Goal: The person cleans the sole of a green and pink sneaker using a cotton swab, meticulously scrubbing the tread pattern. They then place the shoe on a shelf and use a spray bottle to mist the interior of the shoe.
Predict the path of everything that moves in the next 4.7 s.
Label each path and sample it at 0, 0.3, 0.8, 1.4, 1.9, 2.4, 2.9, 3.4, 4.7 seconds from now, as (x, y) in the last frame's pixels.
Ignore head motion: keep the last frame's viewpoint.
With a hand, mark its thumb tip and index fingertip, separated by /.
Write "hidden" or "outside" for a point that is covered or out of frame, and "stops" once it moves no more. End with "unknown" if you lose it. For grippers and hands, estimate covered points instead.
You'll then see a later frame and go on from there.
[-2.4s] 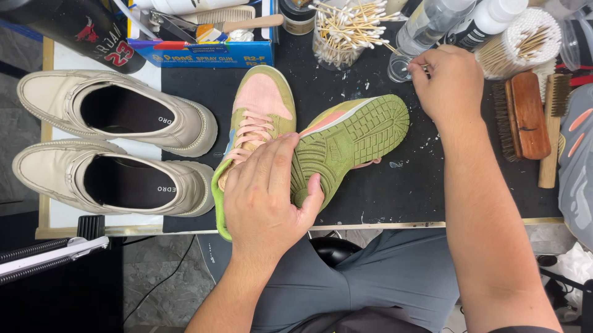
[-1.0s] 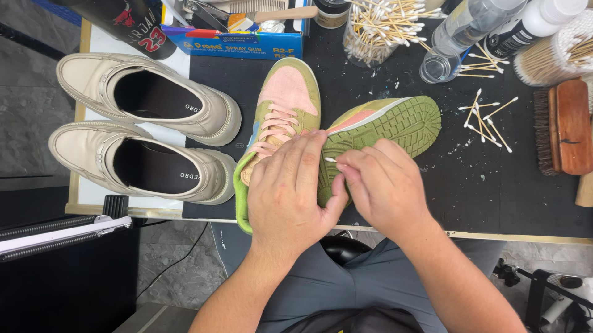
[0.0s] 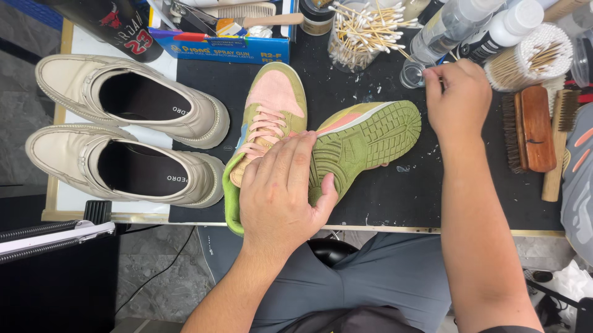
wooden cotton swab: (430, 76) (441, 71) (348, 160) (347, 160) (370, 148) (335, 154) (328, 155) (432, 178) (345, 205)
left hand: (326, 175)/(307, 132) (326, 175)/(307, 132) (326, 177)/(307, 133) (329, 177)/(310, 135) (327, 175)/(309, 133) (327, 174)/(308, 132) (325, 174)/(308, 131) (296, 168)/(304, 130) (298, 169)/(304, 134)
right hand: (430, 76)/(433, 82) (440, 74)/(440, 75) (347, 165)/(350, 156) (348, 167)/(353, 158) (367, 155)/(370, 146) (335, 163)/(337, 152) (330, 165)/(333, 156) (428, 173)/(431, 171) (342, 205)/(348, 202)

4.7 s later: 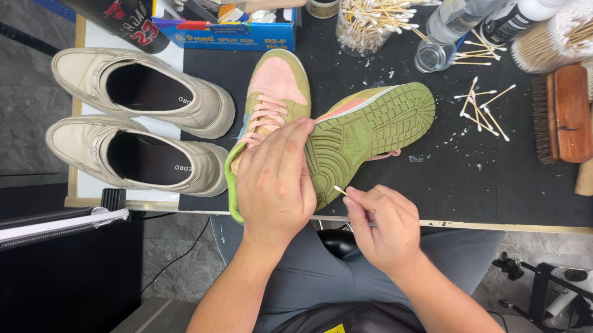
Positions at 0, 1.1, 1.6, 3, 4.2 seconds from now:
wooden cotton swab: (348, 195) (346, 182) (342, 195) (342, 182) (346, 198)
left hand: (299, 158)/(305, 121) (307, 167)/(309, 121) (306, 165)/(309, 122) (308, 166)/(313, 124) (304, 162)/(310, 124)
right hand: (345, 196)/(351, 192) (342, 184)/(347, 177) (341, 200)/(344, 192) (340, 186)/(343, 179) (338, 198)/(342, 194)

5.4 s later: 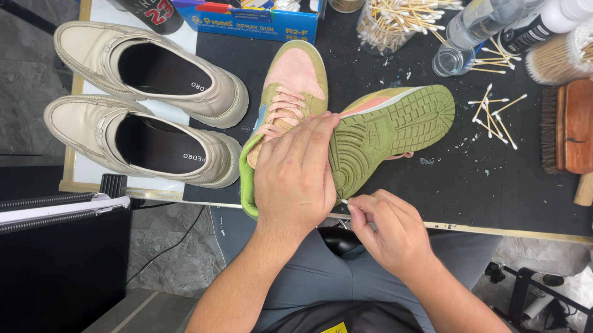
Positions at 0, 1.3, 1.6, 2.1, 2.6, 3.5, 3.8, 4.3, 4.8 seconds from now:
wooden cotton swab: (356, 205) (370, 183) (352, 167) (361, 199) (368, 190) (351, 157) (349, 159) (371, 186) (375, 171)
right hand: (352, 208)/(355, 201) (362, 186)/(368, 180) (350, 170)/(354, 165) (355, 201)/(362, 196) (363, 193)/(370, 189) (351, 163)/(354, 156) (349, 164)/(352, 157) (366, 189)/(372, 184) (368, 170)/(371, 167)

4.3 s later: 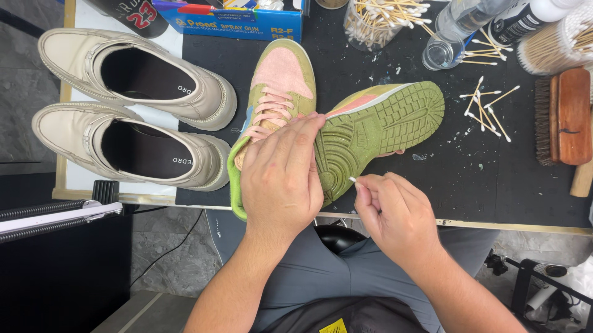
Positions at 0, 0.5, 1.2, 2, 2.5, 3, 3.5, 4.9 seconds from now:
green and pink sneaker with green tread: (363, 131) (362, 135) (360, 132) (342, 142) (344, 137) stops
wooden cotton swab: (362, 184) (366, 169) (359, 152) (454, 153) (457, 148) (457, 150) (457, 150) (334, 145)
left hand: (309, 152)/(316, 116) (307, 156)/(317, 119) (302, 152)/(311, 118) (280, 164)/(286, 129) (278, 181)/(261, 148) (275, 179)/(266, 146) (292, 198)/(261, 152) (325, 211)/(273, 137)
right hand: (358, 188)/(364, 183) (360, 168)/(363, 165) (353, 152)/(356, 148) (449, 149)/(449, 151) (452, 152)/(448, 149) (451, 151)/(453, 147) (448, 150)/(451, 146) (335, 148)/(331, 128)

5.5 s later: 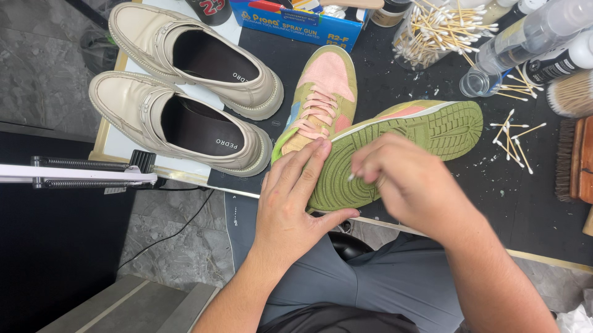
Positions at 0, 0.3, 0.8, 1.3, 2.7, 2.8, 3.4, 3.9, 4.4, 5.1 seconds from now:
wooden cotton swab: (359, 171) (359, 167) (355, 178) (359, 171) (365, 175) (367, 169) (358, 178) (373, 192) (388, 205) (376, 206)
right hand: (377, 175)/(370, 173) (376, 169)/(373, 166) (374, 177)/(366, 172) (377, 175)/(370, 171) (369, 170)/(386, 161) (371, 165)/(389, 154) (361, 174)/(368, 160) (365, 206)/(353, 191) (389, 207)/(413, 203) (377, 212)/(379, 199)

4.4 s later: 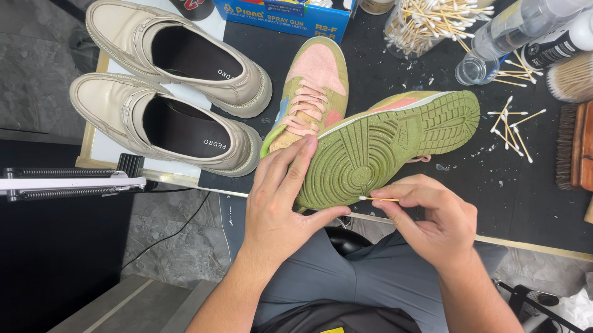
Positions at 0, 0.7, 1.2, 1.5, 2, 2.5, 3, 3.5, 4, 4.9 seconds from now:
wooden cotton swab: (380, 199) (368, 200) (368, 202) (354, 193) hidden hidden hidden hidden hidden hidden
wooden cotton swab: (509, 143) (509, 143) (509, 143) (509, 143) (506, 145) (504, 146) (508, 149) (477, 67) (477, 107) (342, 191)
left hand: (347, 216)/(311, 137) (342, 214)/(311, 138) (337, 211)/(311, 139) (338, 209)/(313, 140) stops
right hand: (381, 200)/(405, 196) (370, 206)/(370, 193) (371, 211)/(375, 201) (353, 197)/(357, 192) (460, 24)/outside (501, 159)/(506, 157) (510, 155)/(508, 156) (489, 67)/(482, 70) (494, 102)/(495, 96) (346, 202)/(341, 192)

